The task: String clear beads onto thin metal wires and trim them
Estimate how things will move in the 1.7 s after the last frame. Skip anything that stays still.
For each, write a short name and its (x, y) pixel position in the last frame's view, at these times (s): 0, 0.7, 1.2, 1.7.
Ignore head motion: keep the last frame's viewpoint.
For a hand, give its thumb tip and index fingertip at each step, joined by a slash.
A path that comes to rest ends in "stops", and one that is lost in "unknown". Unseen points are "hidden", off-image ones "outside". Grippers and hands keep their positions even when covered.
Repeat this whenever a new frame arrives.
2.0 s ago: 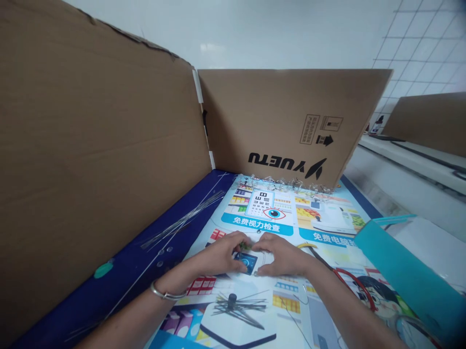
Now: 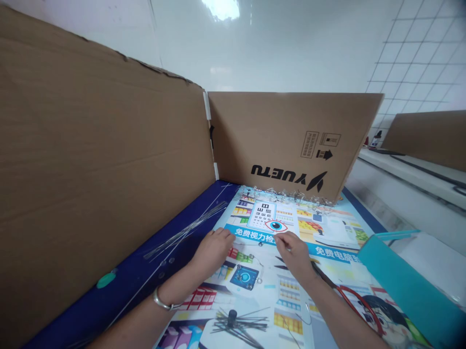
thin metal wire: (256, 239) (254, 239) (244, 237) (259, 235)
left hand: (228, 243)/(233, 246) (227, 248)/(231, 251) (233, 233)/(238, 228) (237, 232)/(238, 234)
right hand: (279, 240)/(273, 241) (276, 244)/(270, 245) (261, 243)/(256, 243) (312, 243)/(308, 247)

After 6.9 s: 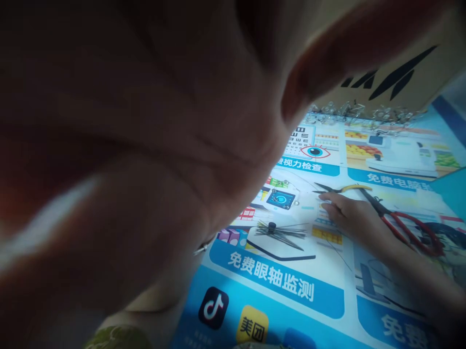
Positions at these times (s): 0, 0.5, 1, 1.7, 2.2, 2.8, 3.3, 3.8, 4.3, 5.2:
thin metal wire: hidden (321, 202) (302, 201) (292, 197) (289, 204) (293, 200) (293, 196) (297, 194) (298, 193) (298, 197)
yellow-handled pliers: (347, 192) (347, 192) (347, 192) (345, 196) (343, 201) (362, 195) (334, 182) (328, 195) stops
right hand: (328, 204)/(322, 197) (320, 210)/(309, 207) (310, 226)/(298, 231) (347, 204)/(336, 191) (336, 202)/(335, 197) (348, 188)/(353, 177) (326, 187)/(317, 180) (321, 198)/(316, 195) (323, 198)/(317, 194) (323, 197)/(320, 195)

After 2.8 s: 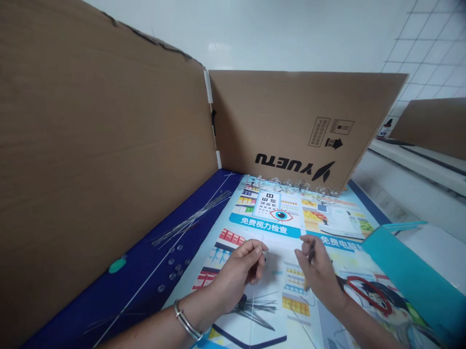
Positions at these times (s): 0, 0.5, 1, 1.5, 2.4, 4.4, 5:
thin metal wire: (259, 264) (260, 260) (263, 258) (264, 256) (263, 261) (242, 242) (249, 239)
yellow-handled pliers: (310, 256) (291, 244) (288, 257) (288, 256) (287, 257) (312, 260) (312, 260)
left hand: (262, 246)/(266, 252) (264, 248)/(269, 251) (267, 253)/(272, 251) (268, 254)/(273, 253) (269, 254)/(273, 258) (247, 232)/(249, 237) (250, 230)/(253, 239)
right hand: (301, 250)/(303, 240) (286, 250)/(279, 242) (283, 260)/(279, 257) (284, 260)/(280, 256) (284, 259)/(283, 257) (254, 309)/(238, 290) (269, 261)/(260, 250)

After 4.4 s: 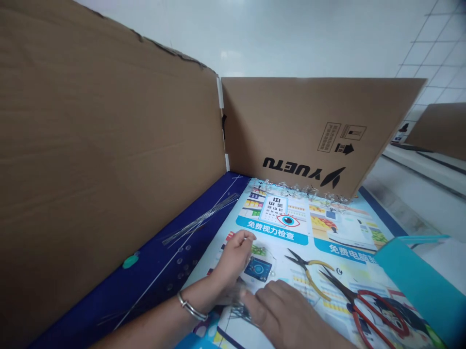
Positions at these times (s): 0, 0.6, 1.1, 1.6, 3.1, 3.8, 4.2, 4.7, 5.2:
thin metal wire: (248, 247) (255, 245) (190, 187) (198, 189) (243, 244) (234, 237) (237, 240) (241, 242) (248, 249)
left hand: (253, 237)/(255, 242) (256, 235)/(259, 244) (202, 186)/(207, 192) (210, 193)/(214, 199) (260, 242)/(261, 252) (254, 240)/(255, 247) (253, 243)/(256, 248) (257, 244)/(258, 252) (262, 251)/(267, 261)
right hand: (259, 317)/(243, 296) (275, 268)/(266, 257) (212, 259)/(204, 259) (196, 258)/(186, 257) (276, 255)/(274, 254) (281, 255)/(281, 248) (282, 255)/(281, 246) (282, 255)/(281, 248) (277, 258)/(273, 255)

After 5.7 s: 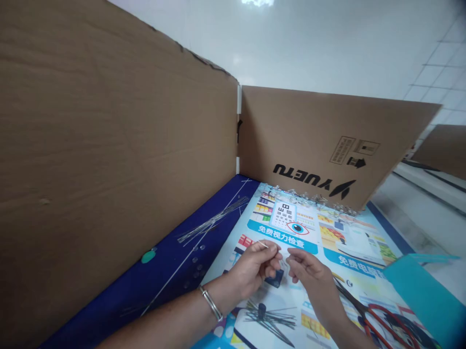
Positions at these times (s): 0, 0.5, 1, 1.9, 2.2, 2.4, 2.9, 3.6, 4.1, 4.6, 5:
thin metal wire: (268, 247) (228, 188) (226, 203) (248, 229) (248, 229) (249, 229) (250, 232) (251, 234) (252, 238) (252, 240) (258, 239)
clear bead: hidden hidden hidden (297, 251) (296, 251) (295, 253) (299, 254) (298, 254) (294, 256) (284, 260) (285, 262)
left hand: (276, 246)/(278, 251) (230, 189)/(234, 190) (247, 206)/(249, 211) (278, 245)/(278, 250) (279, 246)/(278, 252) (279, 246)/(278, 252) (279, 246)/(278, 252) (278, 245)/(277, 252) (278, 249)/(278, 254) (280, 253)/(281, 260) (282, 260)/(284, 257)
right hand: (291, 261)/(288, 253) (208, 248)/(204, 249) (239, 228)/(235, 226) (305, 256)/(305, 245) (302, 257)/(301, 247) (301, 260)/(301, 250) (298, 260)/(300, 252) (298, 259)/(300, 255) (294, 260)/(294, 255) (291, 263)/(288, 263) (290, 264)/(288, 263)

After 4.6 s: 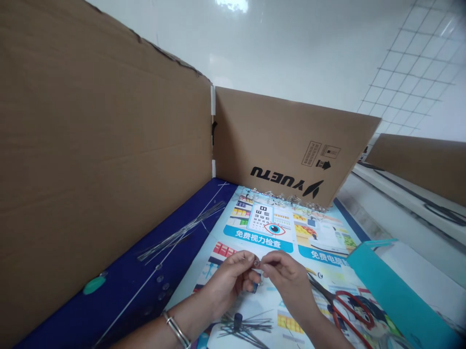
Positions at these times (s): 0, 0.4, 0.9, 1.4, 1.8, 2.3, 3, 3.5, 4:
thin metal wire: (226, 247) (232, 245) (209, 219) (157, 193) (180, 204) (214, 239) (217, 245) stops
clear bead: (258, 264) (259, 266) (241, 241) hidden hidden hidden hidden hidden hidden
clear bead: hidden hidden hidden hidden hidden (276, 248) (267, 257) stops
left hand: (254, 256)/(257, 263) (257, 264)/(259, 260) (237, 236)/(237, 235) (197, 200)/(197, 200) (218, 214)/(217, 214) (254, 255)/(252, 258) (259, 259)/(255, 261) stops
right hand: (265, 266)/(263, 265) (264, 267)/(263, 266) (249, 242)/(254, 231) (166, 295)/(160, 294) (186, 280)/(179, 284) (284, 248)/(277, 243) (273, 262)/(270, 254) (268, 266)/(268, 258) (268, 264)/(269, 256)

